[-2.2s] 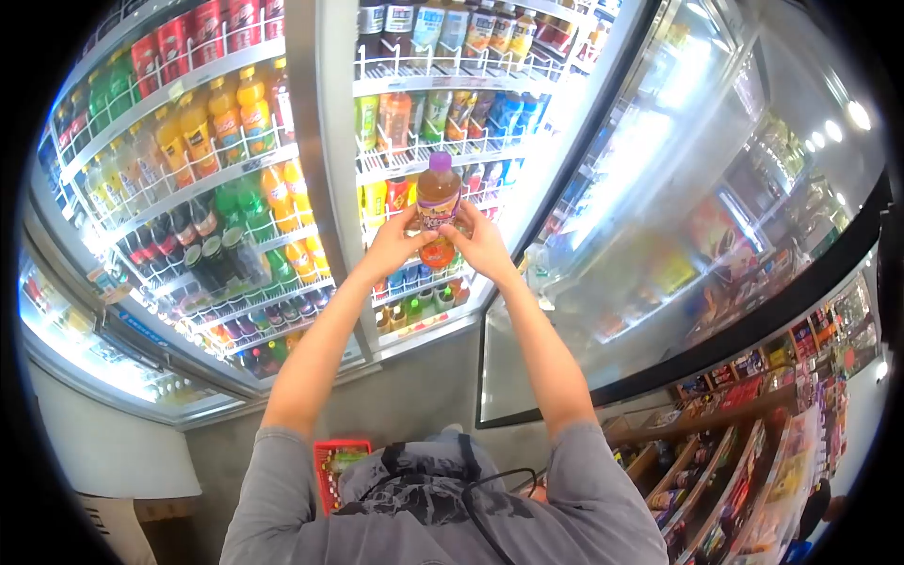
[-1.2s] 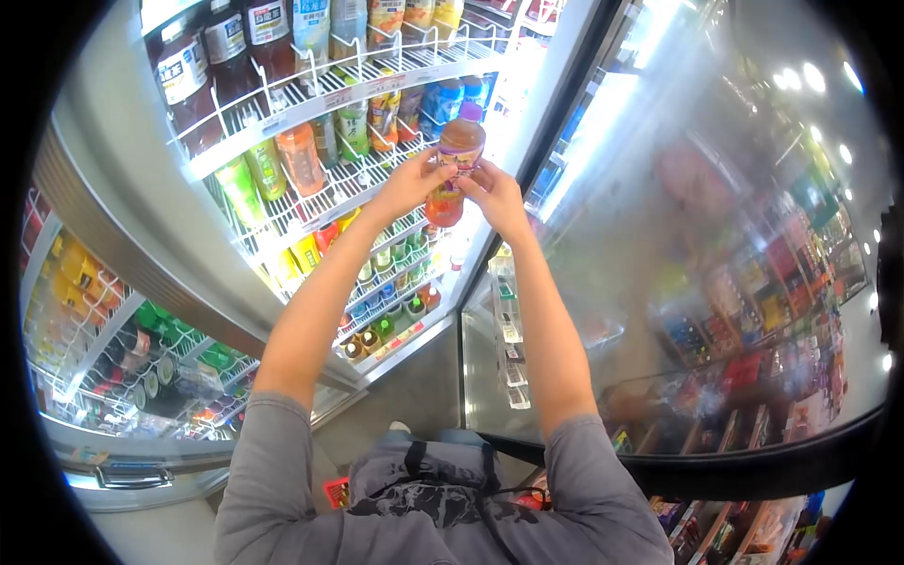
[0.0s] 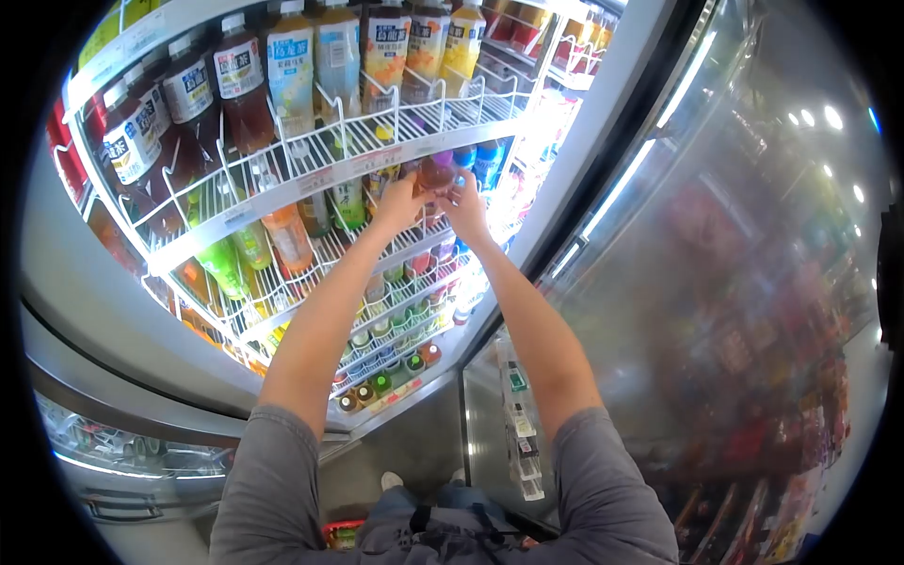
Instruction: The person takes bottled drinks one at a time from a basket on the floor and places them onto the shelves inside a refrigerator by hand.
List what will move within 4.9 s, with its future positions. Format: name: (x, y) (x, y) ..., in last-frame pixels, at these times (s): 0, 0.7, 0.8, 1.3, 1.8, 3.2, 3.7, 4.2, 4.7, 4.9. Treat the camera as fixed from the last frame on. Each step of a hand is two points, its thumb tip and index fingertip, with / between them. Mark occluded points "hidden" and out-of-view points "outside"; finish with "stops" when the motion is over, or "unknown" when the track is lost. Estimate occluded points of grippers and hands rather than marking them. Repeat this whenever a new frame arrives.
left hand: (430, 196)/(423, 177) (423, 218)/(414, 195) (417, 226)/(409, 204) (395, 304)/(389, 284) (341, 477)/(323, 450) outside outside (351, 554)/(352, 552) (350, 548)/(353, 546) (345, 554)/(348, 553)
right hand: (441, 197)/(450, 173) (431, 212)/(446, 186) (434, 218)/(443, 196) (440, 305)/(442, 286) (376, 452)/(366, 416) outside (327, 559)/(328, 556) (343, 547)/(340, 539) (350, 544)/(349, 538) (346, 549)/(349, 545)

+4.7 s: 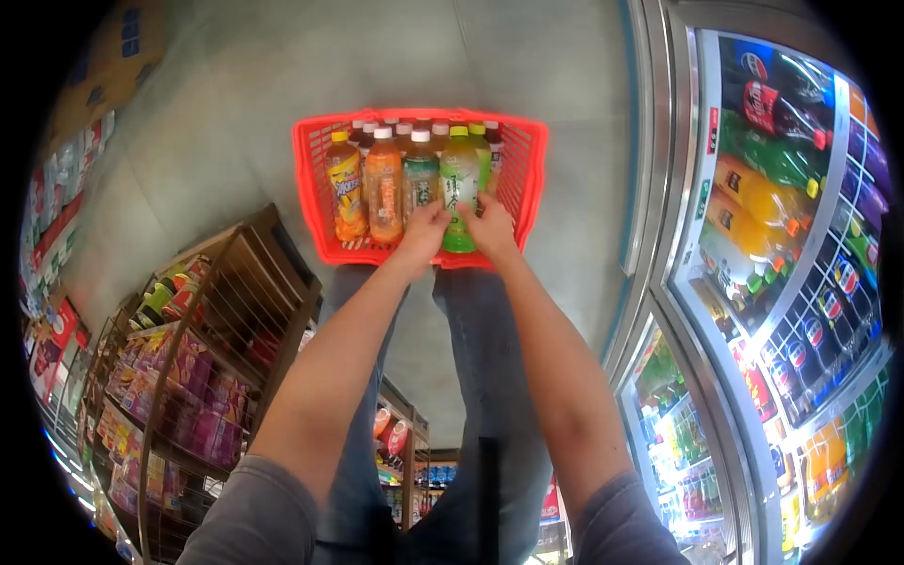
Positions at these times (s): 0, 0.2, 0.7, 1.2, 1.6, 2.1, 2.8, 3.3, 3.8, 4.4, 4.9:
light green tea bottle with green cap: (459, 192) (466, 212) (574, 392) hidden hidden hidden hidden hidden hidden outside hidden
glass refrigerator door: (675, 452) (675, 452) (675, 452) (675, 452) (675, 452) (675, 452) hidden hidden hidden hidden outside
left hand: (453, 214)/(449, 203) (453, 237)/(446, 225) outside/(584, 552) unknown
right hand: (460, 208)/(473, 197) (469, 239)/(471, 233) outside/(630, 532) unknown

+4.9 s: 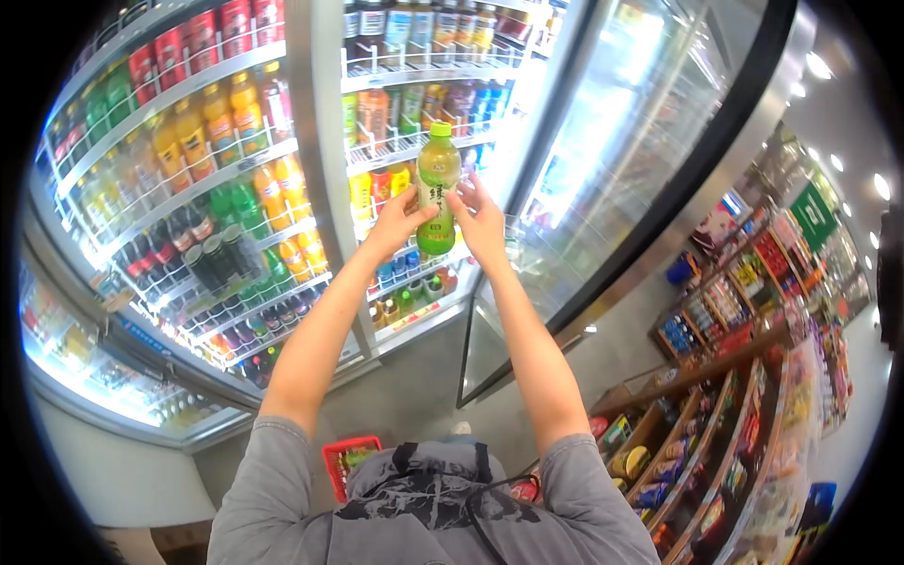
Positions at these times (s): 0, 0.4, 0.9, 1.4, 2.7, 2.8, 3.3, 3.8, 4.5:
light green tea bottle with green cap: (438, 192) (402, 183) (458, 187) (447, 135) (424, 115) stops
left hand: (437, 209)/(436, 187) (399, 197)/(394, 174) (457, 196)/(453, 177) (450, 143)/(441, 133) (429, 117)/(421, 106) (427, 117)/(418, 107) (425, 124)/(412, 107) (420, 124)/(405, 108) (360, 213)/(347, 202)
right hand: (449, 195)/(472, 172) (410, 190)/(414, 171) (471, 193)/(473, 178) (458, 136)/(459, 122) (436, 115)/(439, 102) (434, 114)/(437, 102) (437, 115)/(445, 104) (436, 121)/(439, 114) (387, 198)/(380, 182)

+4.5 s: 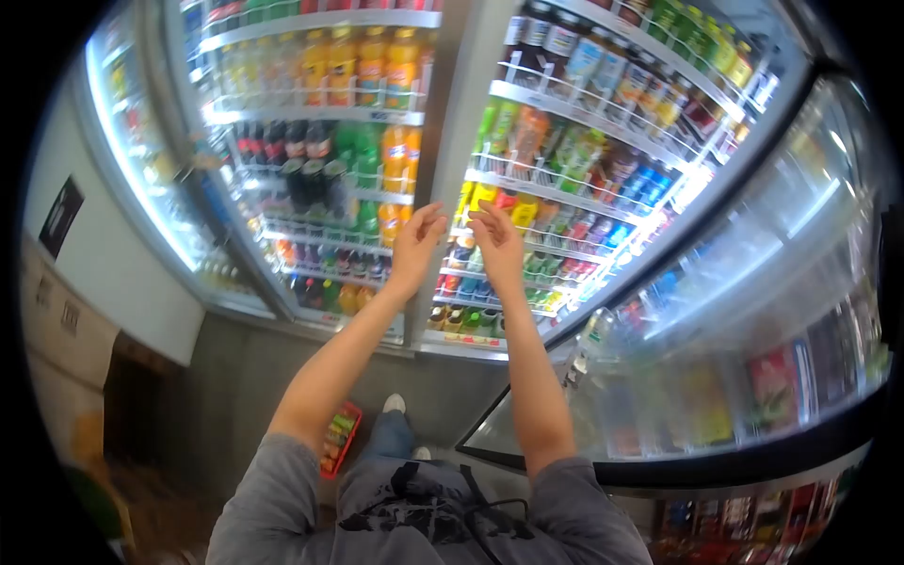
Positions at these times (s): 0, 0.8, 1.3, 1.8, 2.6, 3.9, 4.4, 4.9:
dark green tea bottle with white cap: hidden (327, 433) (327, 433) (327, 433) (327, 433) (325, 430) (306, 424) (249, 383)
left hand: (442, 222)/(439, 205) (206, 353)/(211, 346) (201, 409)/(199, 403) (273, 451)/(273, 450) (317, 445)/(318, 446) (326, 434)/(325, 437) (302, 426)/(304, 428) (248, 394)/(244, 382)
right hand: (475, 223)/(480, 203) (241, 323)/(240, 308) (230, 372)/(229, 363) (283, 411)/(285, 409) (329, 425)/(333, 424) (325, 429)/(327, 426) (308, 422)/(309, 418) (255, 384)/(256, 376)

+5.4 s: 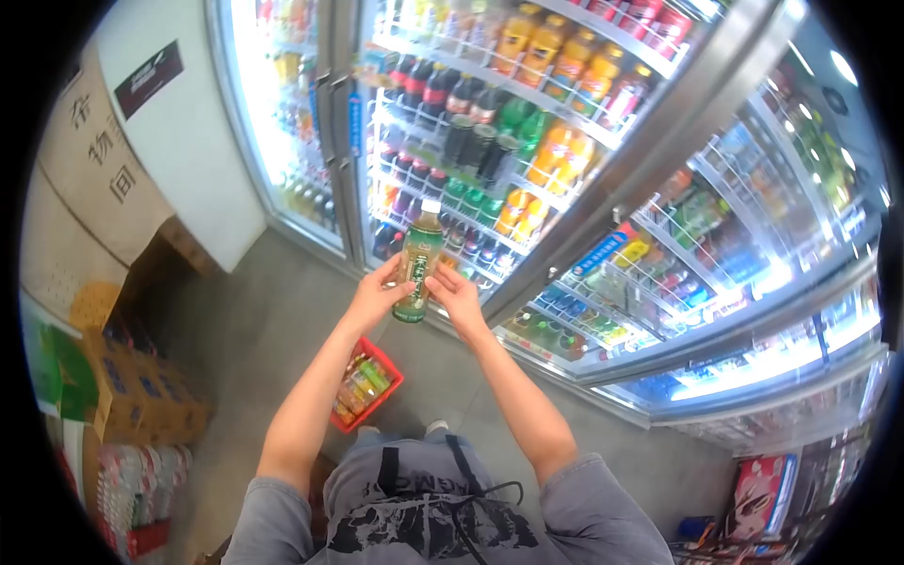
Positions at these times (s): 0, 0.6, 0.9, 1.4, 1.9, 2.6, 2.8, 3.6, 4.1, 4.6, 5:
dark green tea bottle with white cap: (418, 264) (591, 244) (605, 229) (593, 213) (573, 209) (664, 312) (695, 346) (717, 290) (697, 255) (733, 324) (722, 291)
glass refrigerator door: (664, 268) (664, 268) (664, 268) (684, 248) (689, 264) (683, 337) (714, 351) (747, 456) stops
left hand: (413, 284)/(407, 254) (589, 267)/(575, 226) (603, 254)/(586, 213) (588, 233)/(576, 194) (565, 229)/(558, 192) (655, 319)/(673, 289) (665, 359)/(689, 332) (704, 305)/(711, 272) (688, 272)/(690, 246) (728, 333)/(731, 313) (715, 299)/(718, 276)
right hand: (429, 280)/(431, 262) (599, 264)/(600, 241) (621, 250)/(628, 235) (603, 224)/(601, 224) (604, 245)/(604, 247) (635, 415)/(628, 413) (675, 363)/(678, 337) (730, 293)/(726, 295) (702, 259)/(706, 251) (738, 332)/(739, 325) (721, 301)/(730, 291)

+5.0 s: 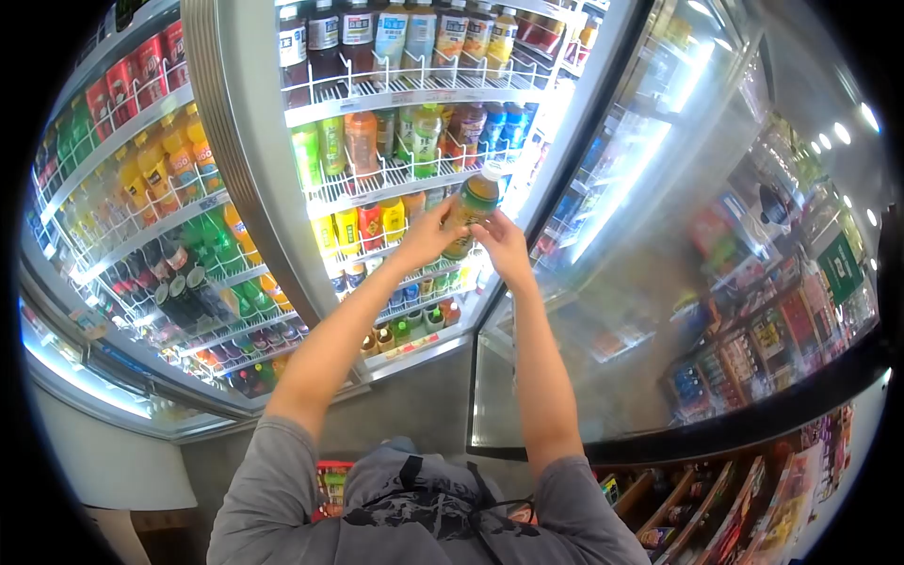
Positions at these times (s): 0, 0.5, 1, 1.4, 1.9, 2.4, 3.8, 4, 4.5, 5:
dark green tea bottle with white cap: (469, 215) (402, 129) (399, 130) (395, 138) (392, 139) (386, 141) (386, 141) (386, 141) hidden hidden
left hand: (468, 230)/(457, 198) (395, 151)/(385, 125) (389, 140)/(385, 124) (389, 154)/(383, 139) (387, 152)/(379, 132) (386, 170)/(378, 152) (241, 449)/(224, 439) (226, 485)/(212, 477) (253, 551)/(247, 549) (313, 553)/(311, 552)
right hand: (474, 229)/(481, 203) (402, 149)/(414, 125) (404, 144)/(415, 120) (400, 153)/(408, 139) (396, 149)/(407, 130) (402, 175)/(410, 158) (256, 418)/(248, 404) (236, 450)/(226, 436) (245, 515)/(238, 507) (285, 517)/(285, 514)

